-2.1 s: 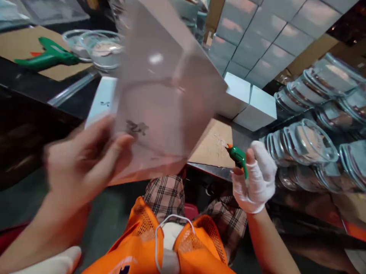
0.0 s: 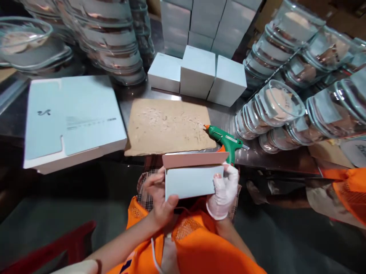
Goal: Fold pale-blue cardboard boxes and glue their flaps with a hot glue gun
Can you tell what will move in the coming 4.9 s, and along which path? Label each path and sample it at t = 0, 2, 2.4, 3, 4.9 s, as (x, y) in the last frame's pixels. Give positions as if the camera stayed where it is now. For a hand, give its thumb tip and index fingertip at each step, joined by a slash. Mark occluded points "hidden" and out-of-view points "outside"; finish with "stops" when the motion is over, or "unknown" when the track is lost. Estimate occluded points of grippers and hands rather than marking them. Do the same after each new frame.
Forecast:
pale-blue cardboard box: (193, 179) (188, 170) (184, 172) (189, 177) (203, 162)
left hand: (170, 195)/(170, 178) (182, 171)/(179, 163) (177, 170)/(171, 161) (178, 175)/(173, 164) (133, 179)/(135, 159)

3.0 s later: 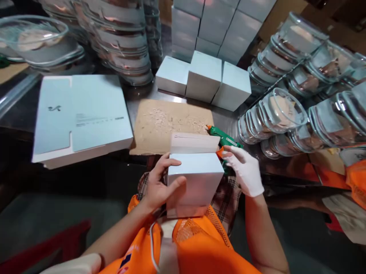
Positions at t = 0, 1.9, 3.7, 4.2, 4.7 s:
pale-blue cardboard box: (193, 179) (208, 165) hidden hidden (198, 159)
round lidded glass container: (286, 109) (286, 109) hidden hidden (197, 159)
left hand: (183, 177)/(178, 165) (143, 179)/(144, 159) unknown
right hand: (224, 151)/(223, 150) (226, 199)/(217, 201) unknown

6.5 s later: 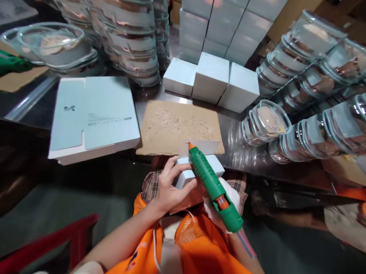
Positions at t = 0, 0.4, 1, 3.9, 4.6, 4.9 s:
pale-blue cardboard box: (196, 179) (192, 178) (194, 184) (180, 64) stops
pale-blue cardboard box: (94, 113) (94, 113) (94, 113) (178, 158) (168, 196) (170, 199)
left hand: (194, 177)/(192, 169) (184, 176)/(181, 167) (182, 177)/(181, 169) (127, 175)/(132, 160) (175, 203)/(179, 180) (170, 200)/(179, 183)

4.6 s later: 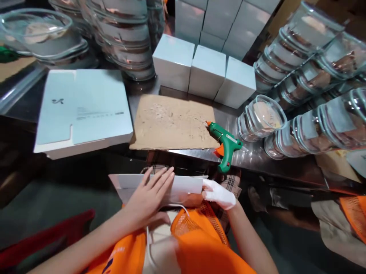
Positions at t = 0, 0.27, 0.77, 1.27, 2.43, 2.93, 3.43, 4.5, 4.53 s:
green hot glue gun: (225, 142) (225, 142) (225, 142) (225, 142) hidden (212, 181) (248, 160) (226, 138) (226, 138)
pale-blue cardboard box: (163, 190) (165, 193) (196, 166) (195, 182) (189, 172) (196, 169) (186, 174) (187, 195) (187, 195)
left hand: (169, 197)/(174, 174) (165, 194)/(174, 177) (181, 187)/(181, 182) (167, 199)/(163, 173) (185, 165)/(182, 157) (191, 172)/(187, 162) (177, 168)/(173, 158) (176, 167)/(175, 160) (175, 168)/(176, 163)
right hand: (199, 195)/(189, 187) (210, 194)/(195, 187) unknown

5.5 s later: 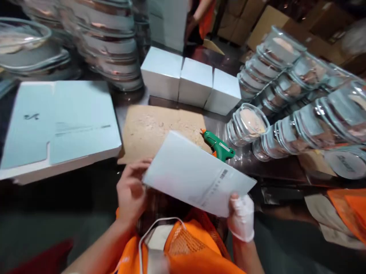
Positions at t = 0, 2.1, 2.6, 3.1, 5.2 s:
green hot glue gun: (218, 145) (218, 145) (218, 145) (218, 145) (224, 180)
pale-blue cardboard box: (197, 174) (201, 206) (197, 195) (193, 184) (179, 181)
round lidded glass container: (252, 122) (252, 161) (218, 170) (191, 177) hidden
right hand: (228, 192)/(220, 193) (279, 148)/(267, 119) (249, 204)/(235, 162) unknown

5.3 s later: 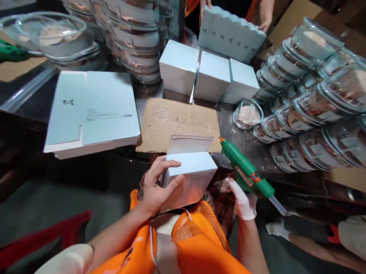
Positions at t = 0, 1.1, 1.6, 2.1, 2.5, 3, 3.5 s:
green hot glue gun: (235, 175) (231, 146) stops
pale-blue cardboard box: (189, 177) (192, 190) (193, 189) (193, 194) (172, 175) (186, 174) (214, 159)
left hand: (181, 174)/(179, 166) (181, 177)/(181, 171) (181, 172)/(183, 173) (185, 174)/(188, 176) (149, 149)/(149, 145) (169, 146)/(166, 147) (150, 152)/(146, 122)

